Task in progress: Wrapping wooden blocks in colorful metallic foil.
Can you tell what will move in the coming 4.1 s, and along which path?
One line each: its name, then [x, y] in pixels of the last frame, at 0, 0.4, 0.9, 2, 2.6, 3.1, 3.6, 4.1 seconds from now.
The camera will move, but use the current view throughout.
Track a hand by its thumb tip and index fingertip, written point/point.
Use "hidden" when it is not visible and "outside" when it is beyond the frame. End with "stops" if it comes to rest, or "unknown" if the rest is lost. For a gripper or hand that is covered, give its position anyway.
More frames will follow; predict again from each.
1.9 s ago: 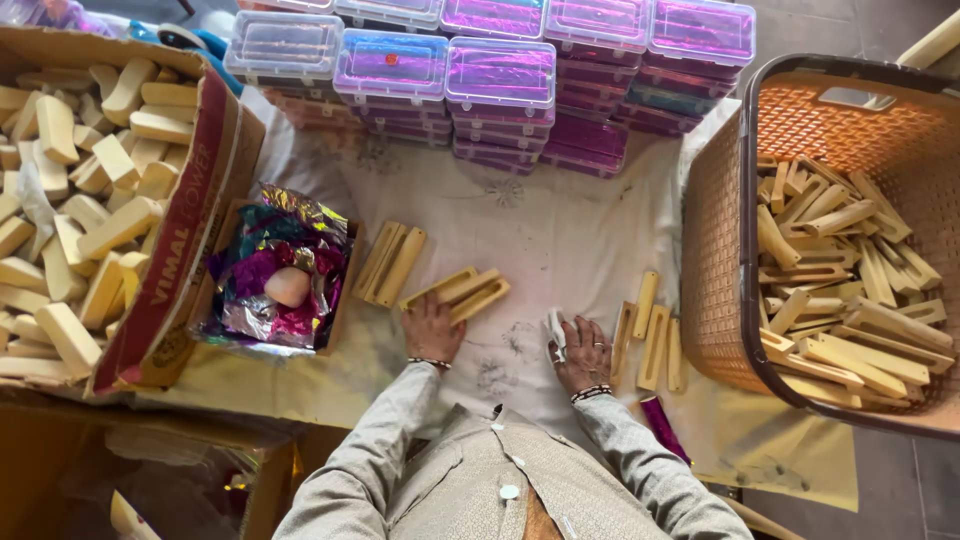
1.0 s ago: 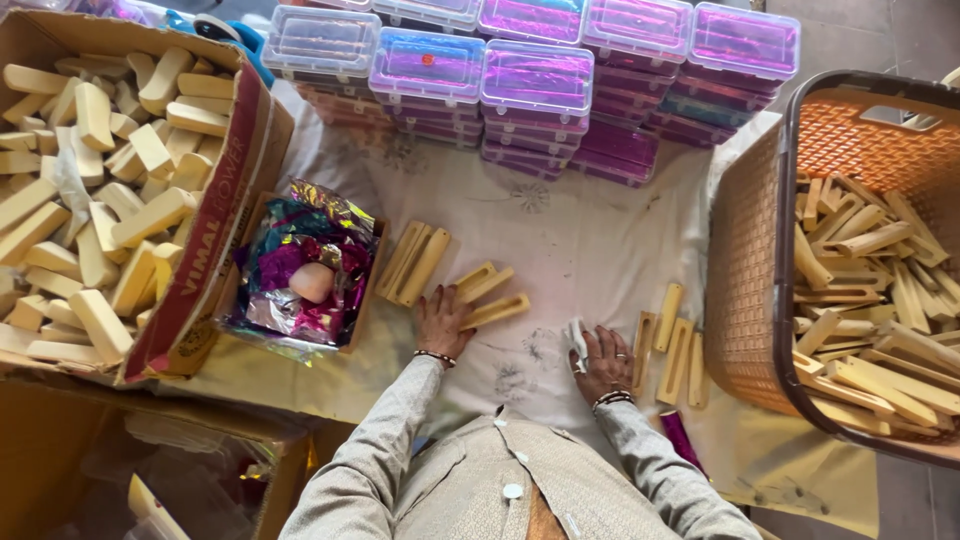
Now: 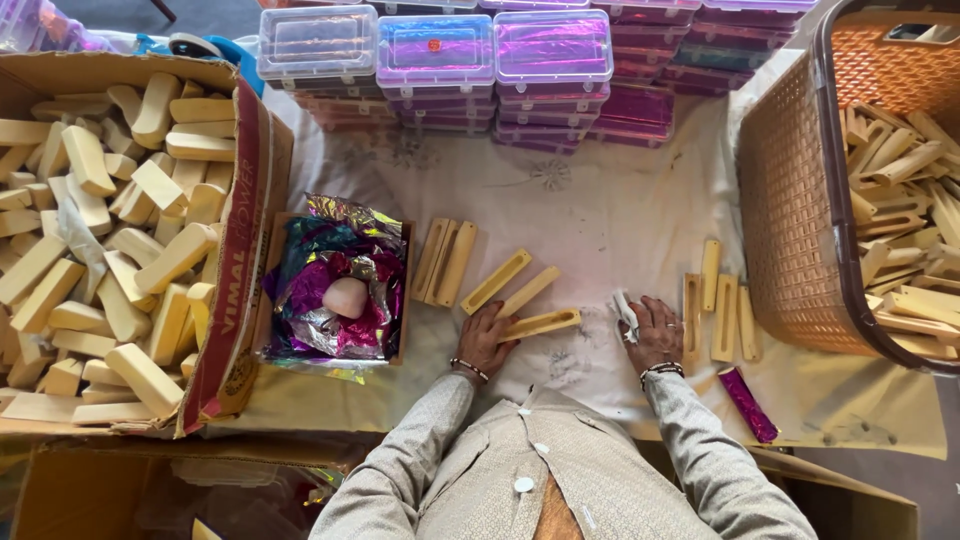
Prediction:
slotted wooden block: [528, 293] [526, 298] [523, 301] [521, 317] [521, 313] [525, 311] [529, 320] [532, 322]
slotted wooden block: [540, 324] [536, 326] [540, 334] [544, 301] [524, 323] [528, 328] [531, 336] [532, 337]
white cloth rag: [626, 315] [665, 332] [649, 326] stops
left hand: [516, 343]/[515, 320] [514, 345]/[510, 320] [495, 330]/[502, 317] [499, 325]/[503, 304] [510, 341]/[508, 308] [491, 339]/[508, 308] [513, 339]/[517, 313] [515, 350]/[522, 315]
right hand: [624, 325]/[634, 304] [591, 322]/[617, 287] [562, 342]/[555, 319] [563, 314]/[562, 297] [552, 326]/[542, 299] [555, 328]/[546, 314] [548, 337]/[545, 304] [548, 347]/[544, 311]

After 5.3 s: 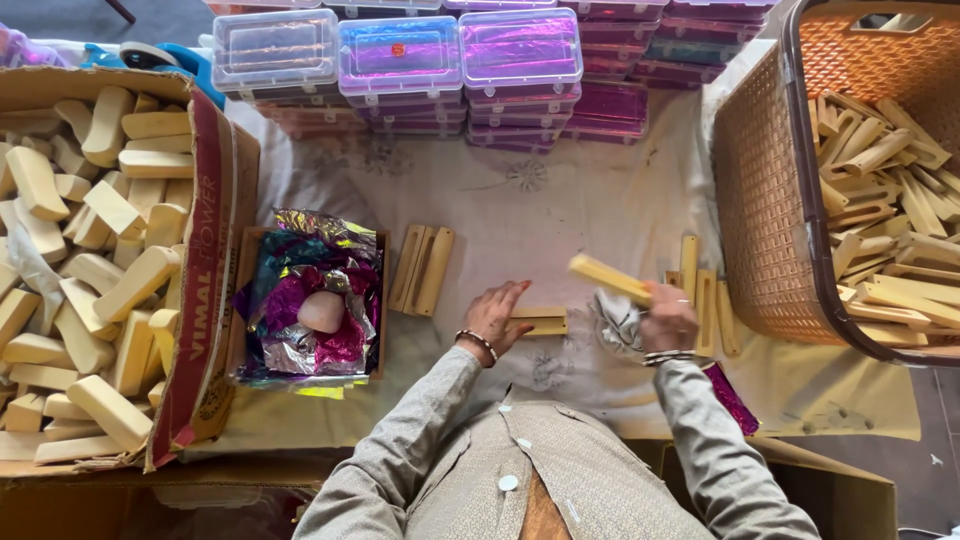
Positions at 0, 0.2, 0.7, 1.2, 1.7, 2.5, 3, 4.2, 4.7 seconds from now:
slotted wooden block: [612, 279] [696, 269] [683, 286] [683, 286] [683, 286] [683, 286] [683, 286] hidden hidden
slotted wooden block: [533, 314] [530, 310] [520, 307] [526, 306] [514, 311] [521, 295] stops
slotted wooden block: [533, 327] [530, 323] [518, 322] [517, 329] [514, 323] [522, 305] stops
white cloth rag: [619, 322] [619, 322] [619, 322] [619, 322] [619, 322] [619, 322] [612, 321] [668, 275] [665, 271]
left hand: [532, 325]/[528, 283] [504, 342]/[502, 302] [495, 317]/[490, 302] [492, 311]/[493, 303] [504, 340]/[494, 305] [499, 316]/[499, 280] [490, 344]/[469, 297] [489, 350]/[467, 319] [429, 328]/[425, 318]
right hand: [654, 299]/[647, 283] [694, 293]/[725, 279] [544, 323]/[549, 315] [546, 337]/[547, 320] [547, 324]/[545, 303] [547, 313]/[551, 282] [617, 333]/[611, 314] [662, 289]/[670, 263] [660, 282]/[670, 261]

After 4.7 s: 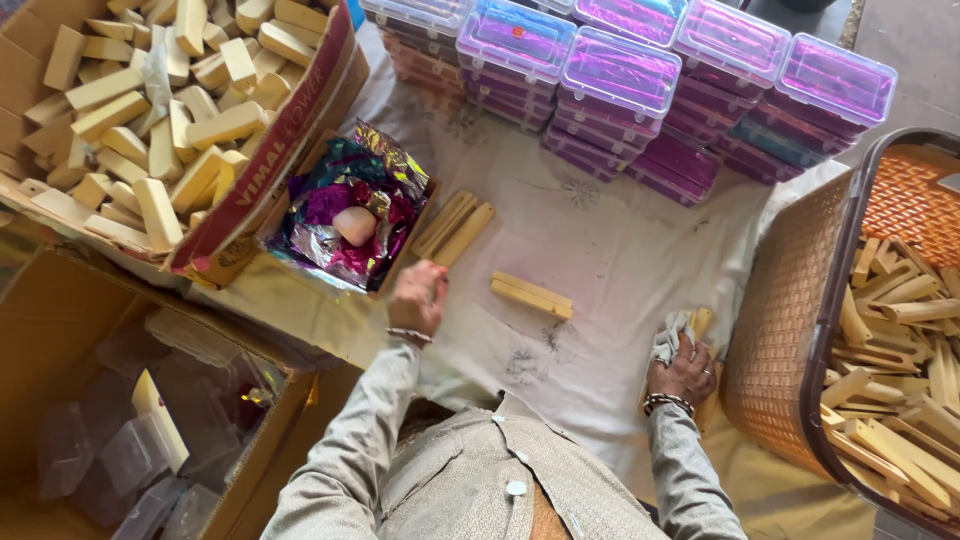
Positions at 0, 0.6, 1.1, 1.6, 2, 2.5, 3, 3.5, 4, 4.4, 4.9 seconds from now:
white cloth rag: [674, 337] [691, 371] stops
pale pink round stone: [354, 225] [364, 232] [371, 234] [366, 228] [361, 226] [357, 225] [356, 226] [359, 233] stops
magenta and silver foil sheet: [336, 235] [336, 235] [367, 227] [370, 227] [378, 230] [375, 222] [382, 229] [472, 241] [511, 268] [519, 288] [512, 295]
left hand: [441, 280]/[442, 270] [378, 244]/[351, 207] [384, 248]/[357, 212] [381, 245]/[351, 207] [377, 239]/[343, 205] [376, 235]/[337, 205] [375, 236]/[343, 207] [375, 237]/[359, 216] [486, 300]/[486, 292] [514, 349]/[514, 306] [488, 326]/[491, 301]
right hand: [665, 348]/[683, 333] [580, 305]/[598, 285] [395, 268]/[385, 231] [390, 250]/[405, 220] [387, 276]/[384, 246] [402, 270]/[406, 250] [424, 253]/[424, 238] [514, 261]/[511, 256] [537, 308]/[534, 301] [550, 327]/[540, 317] [547, 320]/[536, 311]

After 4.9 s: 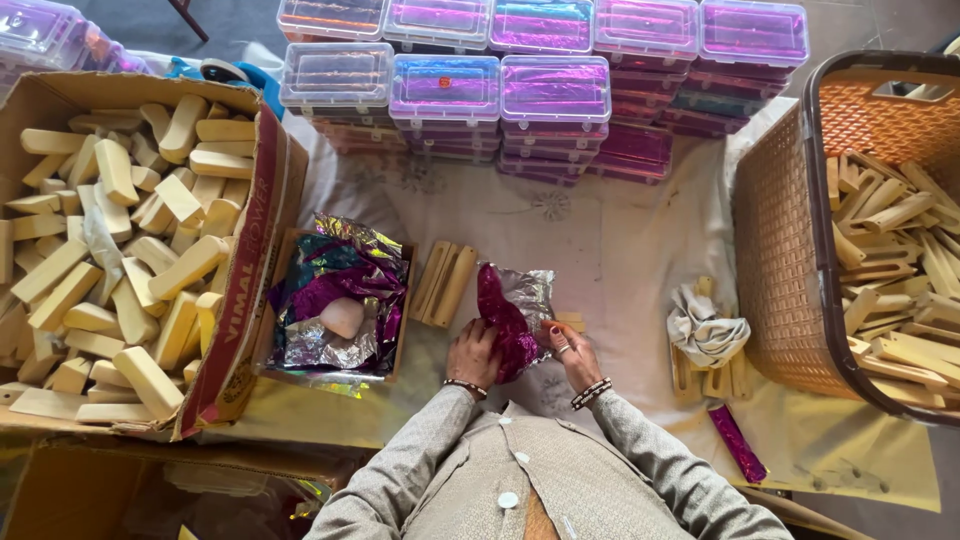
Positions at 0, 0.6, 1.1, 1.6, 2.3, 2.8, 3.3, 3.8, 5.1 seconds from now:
slotted wooden block: [569, 318] [568, 317] [568, 317] [671, 281] [584, 302] [592, 301] [588, 285] [569, 300] [553, 322]
slotted wooden block: [573, 327] [570, 327] [568, 327] [658, 283] [574, 307] [582, 306] [578, 290] [564, 312] [553, 334]
magenta and silver foil sheet: [514, 316] [506, 308] [514, 317] [557, 309] [513, 279] [503, 286] [559, 314] [547, 313] [551, 293]
left hand: [501, 351]/[495, 327] [524, 363]/[492, 312] [492, 345]/[495, 323] [519, 327]/[535, 313] [467, 283]/[430, 262] [545, 336]/[514, 295] [524, 342]/[547, 320] [502, 338]/[503, 280] [519, 339]/[524, 323]
right hand: [556, 328]/[542, 322] [552, 325]/[552, 313] [575, 345]/[579, 313] [648, 316]/[671, 309] [591, 339]/[607, 328] [593, 332]/[612, 320] [594, 318]/[616, 298] [587, 336]/[596, 311] [600, 337]/[607, 325]

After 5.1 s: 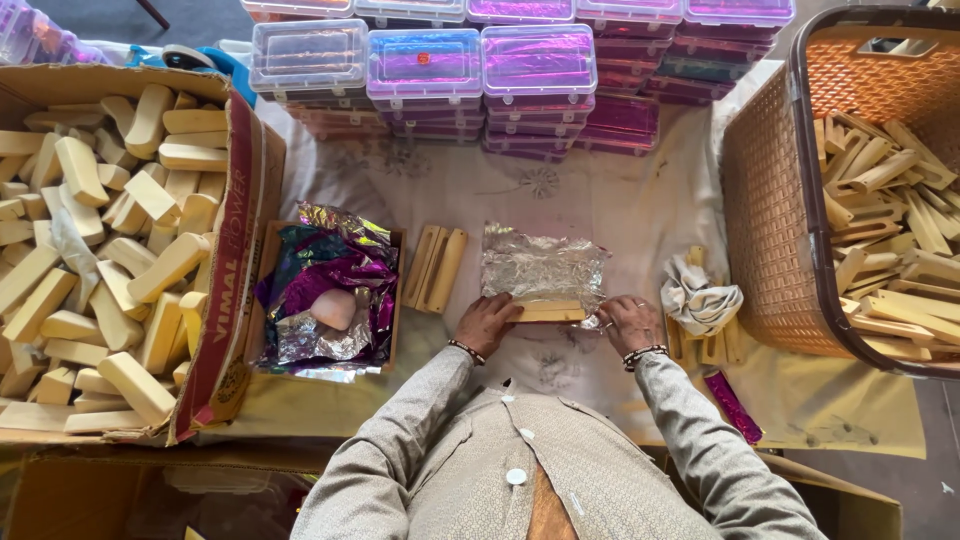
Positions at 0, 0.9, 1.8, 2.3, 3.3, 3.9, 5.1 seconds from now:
magenta and silver foil sheet: [543, 276] [544, 265] [544, 266] [543, 284] [543, 276] [536, 288] [530, 299]
left hand: [513, 324]/[517, 307] [509, 297]/[509, 288] [506, 307]/[517, 283] [510, 299]/[515, 276] [511, 296]/[514, 283] [508, 301]/[511, 291] [506, 303]/[509, 292]
right hand: [594, 316]/[600, 304] [573, 304]/[571, 297] [582, 285]/[585, 281] [580, 310]/[558, 280] [571, 311]/[557, 291] [563, 310]/[554, 292] [558, 308]/[553, 296]

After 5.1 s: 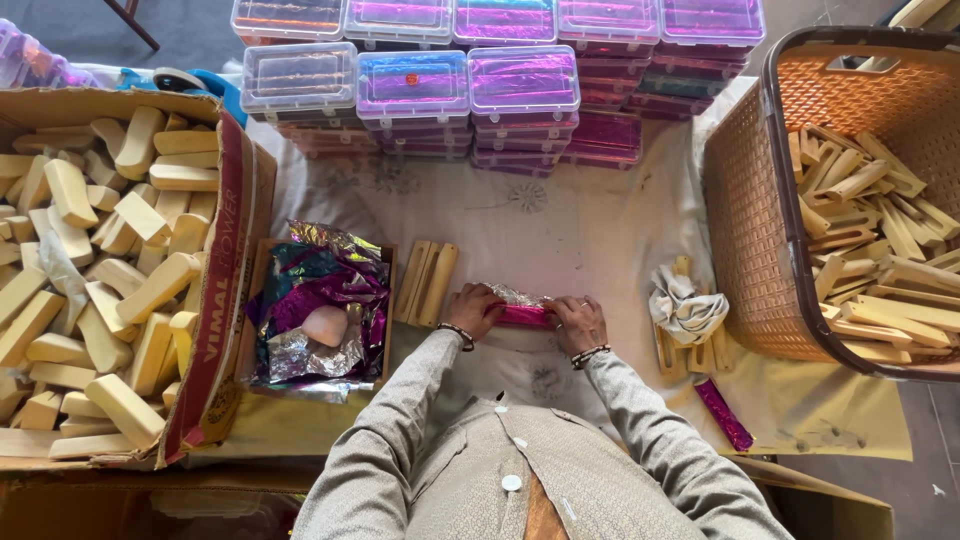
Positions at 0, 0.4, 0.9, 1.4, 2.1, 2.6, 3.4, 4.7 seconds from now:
magenta and silver foil sheet: [523, 307] [519, 306] [523, 319] [520, 315] [522, 315] [523, 316] [525, 308] [633, 227]
right hand: [551, 316]/[545, 305] [549, 326]/[546, 305] [552, 321]/[544, 308] [552, 331]/[542, 306] [545, 329]/[541, 309] [555, 321]/[540, 303] [563, 326]/[548, 301] [649, 252]/[648, 242]

